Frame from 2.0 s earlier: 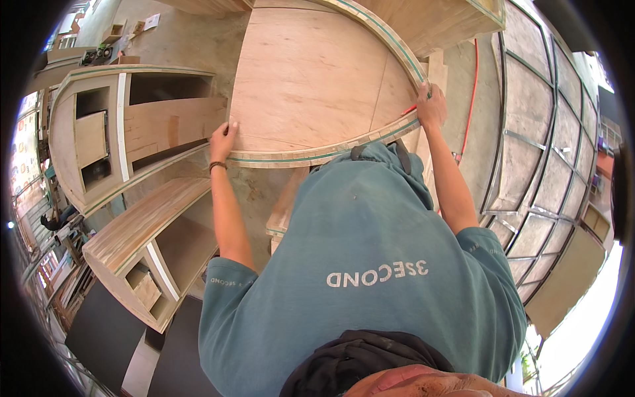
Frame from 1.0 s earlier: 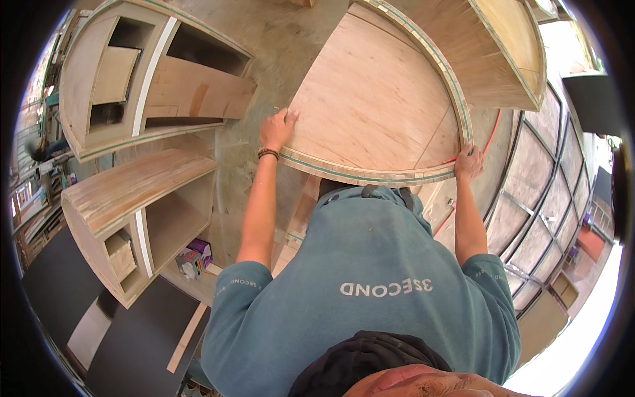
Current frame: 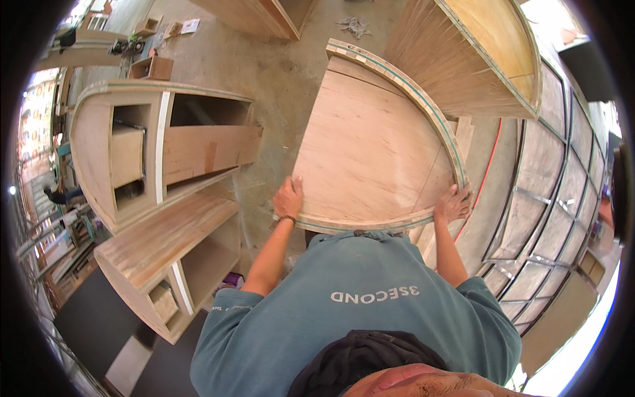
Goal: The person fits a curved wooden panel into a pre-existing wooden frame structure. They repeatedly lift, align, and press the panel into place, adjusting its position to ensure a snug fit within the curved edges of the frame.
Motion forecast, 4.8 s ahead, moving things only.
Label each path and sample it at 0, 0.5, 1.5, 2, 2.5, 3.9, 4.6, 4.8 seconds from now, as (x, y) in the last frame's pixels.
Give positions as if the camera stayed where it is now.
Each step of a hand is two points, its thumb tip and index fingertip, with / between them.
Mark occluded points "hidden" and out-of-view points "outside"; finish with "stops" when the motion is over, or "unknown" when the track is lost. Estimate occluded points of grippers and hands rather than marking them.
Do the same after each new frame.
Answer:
arch-shaped plywood panel with one white face: (365, 151) (365, 151) (365, 151) (359, 155) (361, 152) (372, 200) (358, 161) (363, 160)
left hand: (299, 179)/(291, 182) (301, 181)/(292, 184) (309, 146)/(296, 145) (310, 134)/(301, 132) (324, 145)/(321, 138) (327, 140)/(342, 158) (343, 83)/(340, 92) (341, 83)/(340, 92)
right hand: (454, 187)/(470, 185) (454, 189)/(470, 187) (455, 191)/(468, 188) (452, 197)/(465, 200) (337, 219)/(353, 226) (329, 266)/(350, 250) (324, 214)/(332, 204) (337, 209)/(340, 203)

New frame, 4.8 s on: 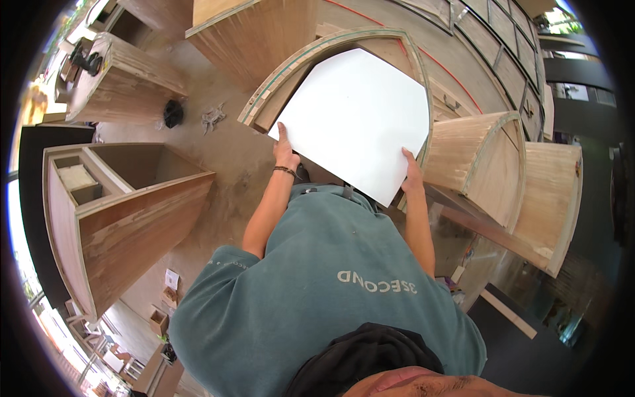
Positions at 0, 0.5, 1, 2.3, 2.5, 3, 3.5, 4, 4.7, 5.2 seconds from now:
left hand: (279, 123)/(284, 130) (270, 128)/(281, 126) (273, 129)/(278, 131) (267, 129)/(274, 129) (274, 130)/(277, 129) (272, 128)/(278, 129) (270, 129)/(276, 127) (269, 128)/(272, 127) (268, 128)/(271, 126) (270, 120)/(281, 118)
right hand: (403, 150)/(396, 148) (394, 154)/(396, 152) (368, 181)/(367, 183) (372, 189)/(364, 191) (378, 185)/(368, 188) (380, 185)/(371, 188) (380, 186)/(371, 189) (378, 185)/(370, 191) (378, 183)/(369, 190) (379, 181)/(373, 186)

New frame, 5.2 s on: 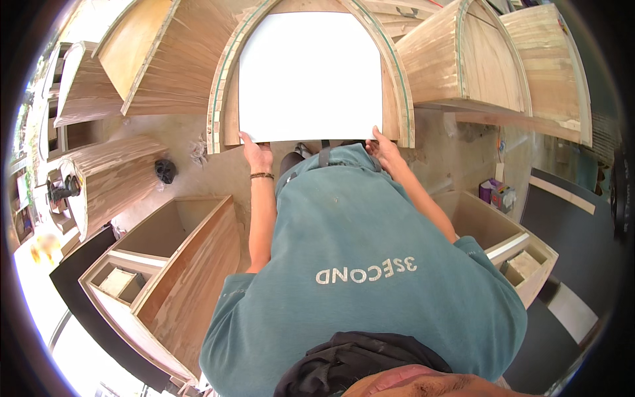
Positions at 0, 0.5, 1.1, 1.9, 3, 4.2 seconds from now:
arch-shaped plywood panel with one white face: (311, 77) (310, 77) (346, 62) (321, 30) (308, 89) (307, 81)
left hand: (238, 132)/(248, 124) (258, 125)/(260, 118) (263, 134)/(268, 119) (249, 140)/(280, 111) (261, 137)/(267, 129) (260, 132)/(264, 124)
right hand: (373, 128)/(370, 134) (382, 123)/(377, 124) (422, 85)/(392, 81) (380, 35)/(361, 42) (380, 96)/(390, 88) (356, 141)/(342, 120)

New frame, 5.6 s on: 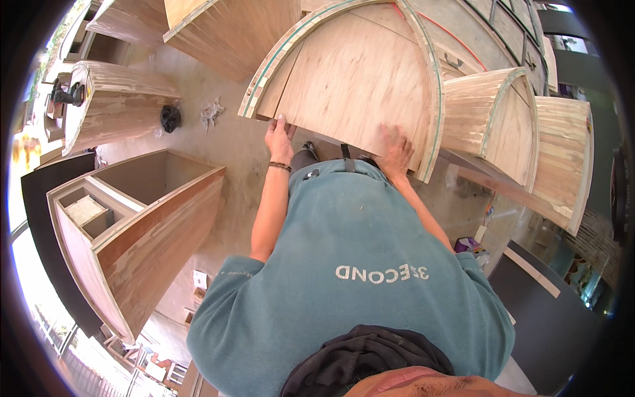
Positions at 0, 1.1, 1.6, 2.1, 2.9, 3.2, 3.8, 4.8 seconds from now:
left hand: (280, 115)/(281, 115) (288, 121)/(284, 118) (292, 126)/(276, 122) (292, 123)/(274, 120) (283, 121)/(267, 120) stops
right hand: (373, 154)/(384, 125) (391, 162)/(408, 141) (392, 163)/(411, 148) (403, 169)/(400, 167) (392, 166)/(389, 166) stops

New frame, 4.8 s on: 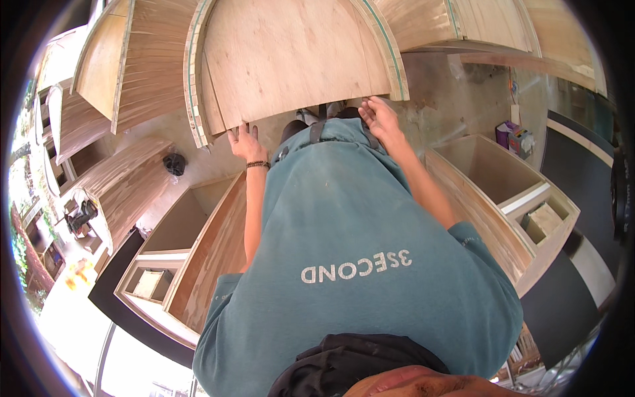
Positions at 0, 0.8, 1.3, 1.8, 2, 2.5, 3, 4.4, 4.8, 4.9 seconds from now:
arch-shaped plywood panel with one white face: (286, 52) (286, 48) (289, 51) (297, 50) stops
left hand: (242, 124)/(229, 130) (242, 123)/(231, 125) (245, 122)/(235, 126) (238, 119)/(243, 119) (241, 120)/(248, 120) stops
right hand: (369, 102)/(368, 97) (368, 102)/(366, 97) (372, 99)/(370, 98) (380, 91)/(378, 94) (383, 91)/(383, 93) (384, 93)/(385, 95) (381, 93)/(380, 95) stops

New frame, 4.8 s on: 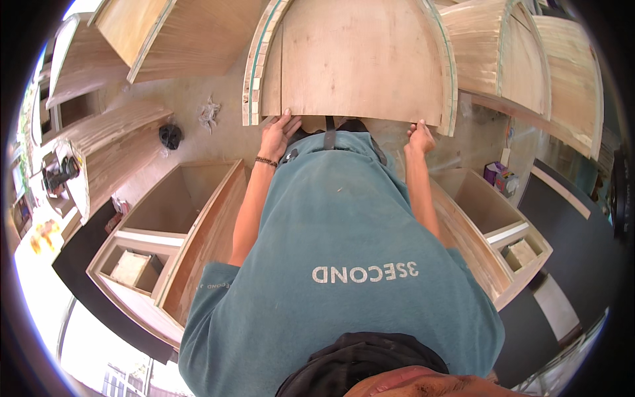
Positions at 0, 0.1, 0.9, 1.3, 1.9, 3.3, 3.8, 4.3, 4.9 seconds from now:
left hand: (287, 111)/(291, 112) (287, 112)/(291, 112) (275, 113)/(279, 112) (280, 118)/(283, 125) (285, 86)/(281, 66) (278, 80)/(275, 57) stops
right hand: (421, 121)/(416, 121) (420, 120)/(416, 121) (413, 120)/(405, 123) (415, 121)/(408, 122) (419, 114)/(419, 119) (417, 83)/(427, 67) (417, 85)/(427, 68) unknown

